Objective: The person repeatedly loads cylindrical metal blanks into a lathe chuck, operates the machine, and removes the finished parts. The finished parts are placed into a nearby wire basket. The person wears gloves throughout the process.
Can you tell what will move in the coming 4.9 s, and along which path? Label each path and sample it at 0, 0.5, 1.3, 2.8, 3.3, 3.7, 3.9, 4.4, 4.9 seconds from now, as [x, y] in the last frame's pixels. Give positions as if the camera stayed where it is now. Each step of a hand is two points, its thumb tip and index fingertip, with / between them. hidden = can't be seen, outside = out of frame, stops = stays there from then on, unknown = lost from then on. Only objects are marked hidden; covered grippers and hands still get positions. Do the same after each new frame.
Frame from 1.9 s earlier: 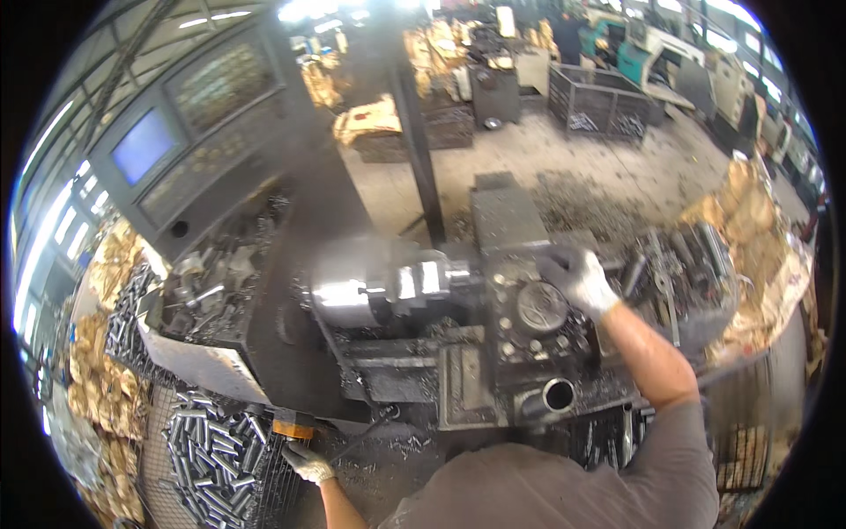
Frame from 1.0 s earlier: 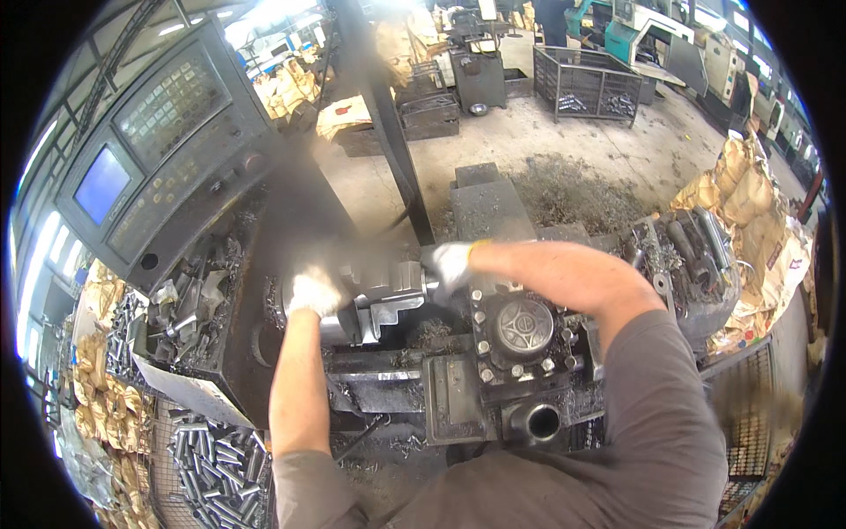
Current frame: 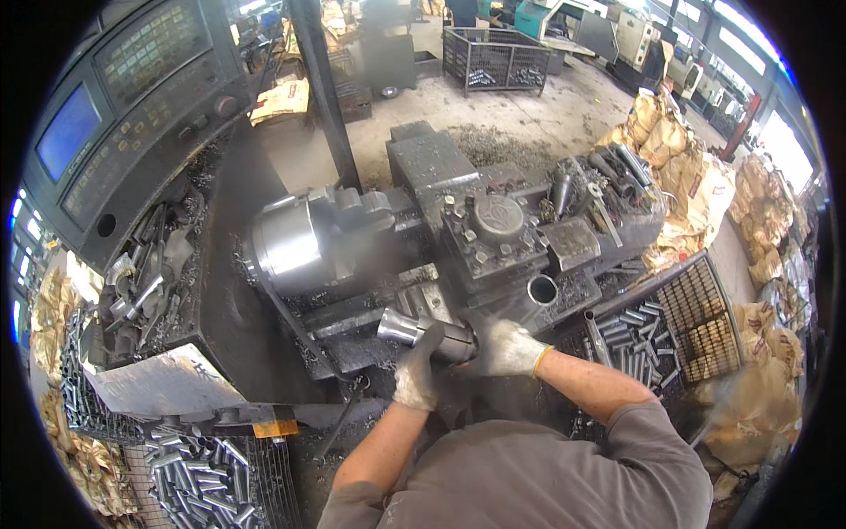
steel tube with flared end: [412, 332] [631, 361] hidden hidden hidden hidden hidden hidden hidden
steel tube with flared end: [531, 300] [531, 300] [387, 366] [379, 213] [388, 214] [388, 214] [388, 214] hidden hidden
split steel sleeve half: [447, 349] [423, 370] [380, 382] hidden hidden hidden hidden hidden hidden
split steel sleeve half: [452, 335] [444, 335] [424, 334] hidden hidden hidden hidden hidden hidden
left hand: [442, 330]/[444, 321] [393, 349]/[425, 346] [352, 349]/[380, 339] [269, 451]/[283, 450] [262, 420]/[234, 420] [195, 170]/[168, 137] [266, 180]/[233, 149] outside [681, 500]/[675, 489]
right hand: [458, 366]/[462, 316] [649, 391]/[654, 368] [431, 347]/[434, 327] [410, 229]/[399, 211] [492, 250]/[483, 236] [506, 355]/[500, 338] [502, 367]/[494, 351] [419, 513]/[405, 508] outside

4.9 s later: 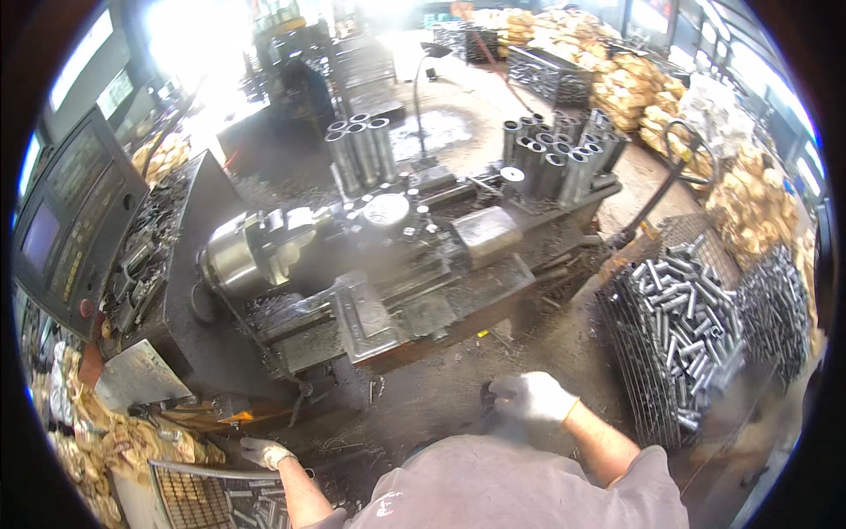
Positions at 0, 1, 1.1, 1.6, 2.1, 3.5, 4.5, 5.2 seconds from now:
steel tube with flared end: hidden [310, 223] [310, 223] [310, 225] [316, 225] [373, 339] [420, 290] [420, 290]
steel tube with flared end: [382, 149] [382, 149] [382, 149] [382, 149] [382, 149] [382, 149] [386, 151] [312, 361]
split steel sleeve half: hidden hidden hidden hidden hidden [374, 362] [331, 345] [300, 366]
left hand: [239, 439]/[246, 445] [343, 455]/[345, 454] [340, 458]/[342, 457] [275, 303]/[238, 287] [263, 270]/[228, 251] [353, 342]/[366, 338] [306, 336]/[320, 322] [267, 347]/[303, 336]
right hand: [498, 404]/[495, 388] [346, 193]/[354, 191] [308, 139]/[313, 140] [334, 249]/[334, 242] [341, 243]/[330, 235] [398, 374]/[409, 370] [376, 143]/[384, 130] [371, 336]/[375, 322]

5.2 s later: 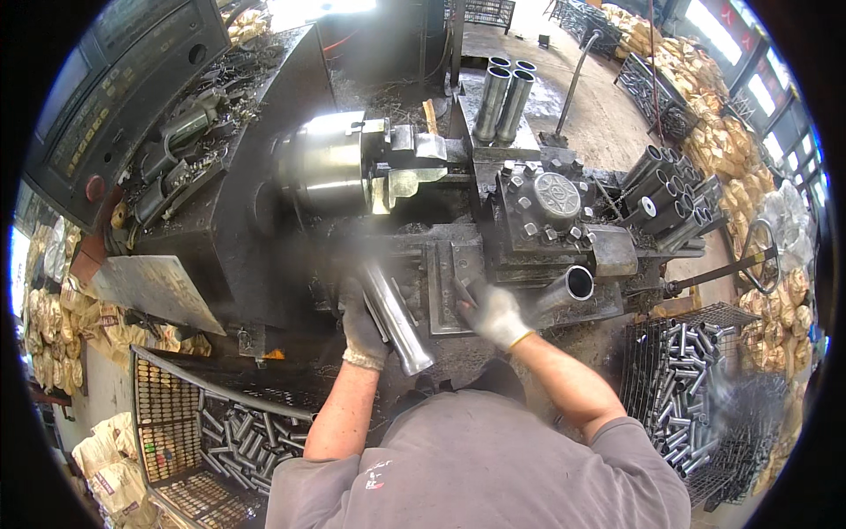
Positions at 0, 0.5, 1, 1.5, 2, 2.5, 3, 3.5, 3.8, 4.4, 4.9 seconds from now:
steel tube with flared end: [563, 291] [563, 291] [563, 291] [563, 291] [563, 291] [563, 291] [563, 291] [443, 419] outside outside outside
steel tube with flared end: [393, 315] [434, 178] [455, 168] [460, 167] [454, 157] [454, 157] [454, 157] hidden hidden hidden hidden
split steel sleeve half: [377, 317] [462, 192] [455, 176] [446, 175] hidden hidden hidden hidden hidden hidden hidden
split steel sleeve half: [467, 294] [465, 177] [454, 164] [445, 164] hidden hidden hidden hidden hidden hidden hidden
left hand: [343, 283]/[391, 282] [395, 247]/[387, 205] [317, 363]/[318, 357] [246, 378]/[268, 377] [248, 377]/[256, 376] [141, 161]/[114, 137] [418, 414]/[408, 411] [442, 504]/[435, 500] outside outside outside
right hand: [462, 305]/[470, 290] [480, 226]/[464, 149] [477, 190]/[464, 169] [484, 191]/[495, 180] [476, 152]/[476, 128] [618, 270]/[618, 252] [569, 314]/[571, 278] [445, 417]/[440, 408] outside outside unknown

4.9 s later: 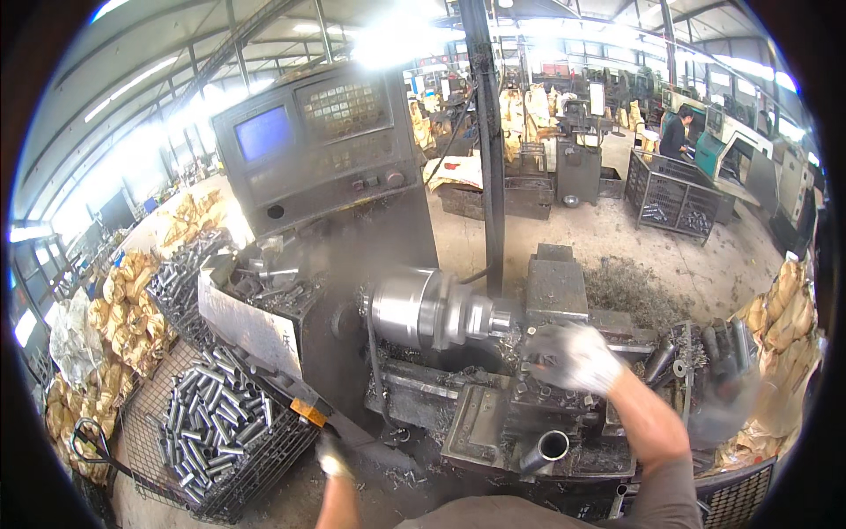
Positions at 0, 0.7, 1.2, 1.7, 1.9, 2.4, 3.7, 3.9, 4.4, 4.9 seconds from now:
steel tube with flared end: [498, 323] [498, 323] [485, 320] [553, 298] [586, 246] [467, 431] hidden hidden hidden hidden
steel tube with flared end: [543, 452] [543, 452] [543, 452] [543, 452] [543, 452] [543, 452] [438, 371] [448, 315] [525, 324] [503, 319]
split steel sleeve half: hidden hidden hidden [563, 313] [595, 270] [469, 447] [436, 385] [464, 342] [531, 333] hidden
split steel sleeve half: hidden hidden hidden [568, 300] [605, 260] [483, 444] [451, 384] [475, 331] [534, 323] hidden
left hand: [343, 434]/[344, 437] [383, 465]/[381, 464] [420, 299]/[413, 277] [444, 277]/[437, 256] [443, 278]/[435, 255] [479, 418]/[485, 416] [412, 370]/[444, 360] [431, 337]/[430, 296] [426, 371]/[425, 340] [307, 430]/[319, 432]
right hand: [539, 372]/[537, 353] [590, 295]/[595, 297] [513, 338]/[515, 326] [563, 325]/[570, 307] [581, 290]/[604, 262] [462, 467]/[476, 464] [434, 410]/[458, 392] [464, 365]/[480, 323] [547, 342]/[548, 330] [518, 343]/[527, 328]

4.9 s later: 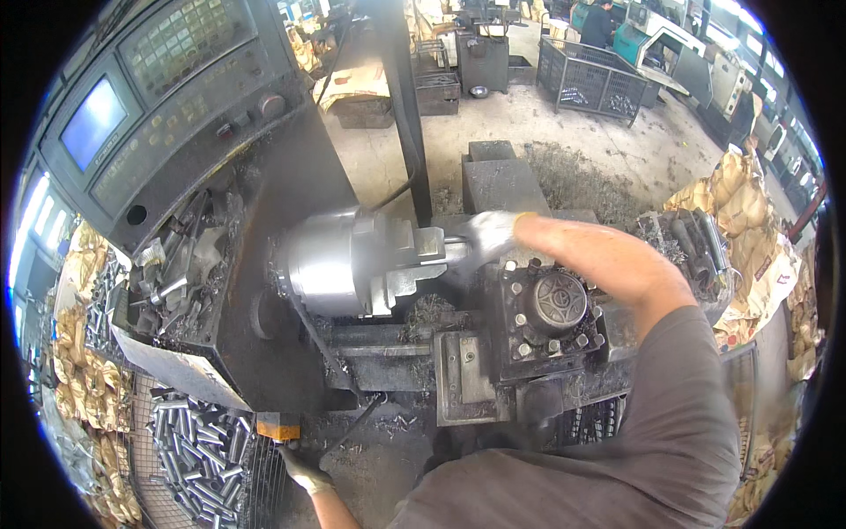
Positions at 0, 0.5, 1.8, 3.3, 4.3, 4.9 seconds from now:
left hand: [282, 441]/[295, 436] [276, 432]/[285, 427] outside outside outside unknown
right hand: [480, 273]/[483, 250] [486, 249]/[481, 216] [382, 522]/[375, 512] [214, 475]/[204, 460] outside unknown

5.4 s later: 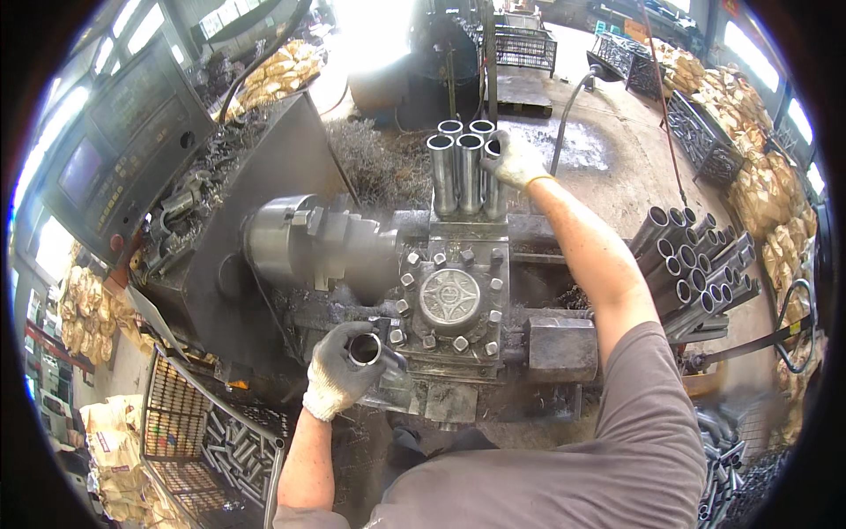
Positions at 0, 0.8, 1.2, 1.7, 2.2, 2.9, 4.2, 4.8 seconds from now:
steel tube with flared end: [374, 244] [374, 244] [379, 241] [319, 252] [363, 401] [452, 406] stops
steel tube with flared end: [374, 354] [371, 357] [371, 357] [371, 357] [371, 357] [368, 342] [404, 242] [398, 246]
split steel sleeve half: hidden hidden hidden [401, 257] [367, 410] [372, 399] [418, 251] [399, 253]
split steel sleeve half: hidden hidden hidden [392, 237] [387, 316] [384, 388] [420, 238] [401, 240]
left hand: [384, 364]/[366, 331] [302, 243]/[283, 207] [297, 247]/[280, 211] [308, 285]/[281, 243] [349, 386]/[366, 382] [391, 348]/[371, 313] [280, 400]/[287, 396] [225, 398]/[241, 404]
right hand: [485, 164]/[496, 138] [413, 137]/[410, 122] [416, 259]/[416, 256] [406, 279]/[414, 235] [391, 442]/[408, 427] [474, 432]/[479, 414] [434, 266]/[431, 240] [427, 271]/[434, 248]

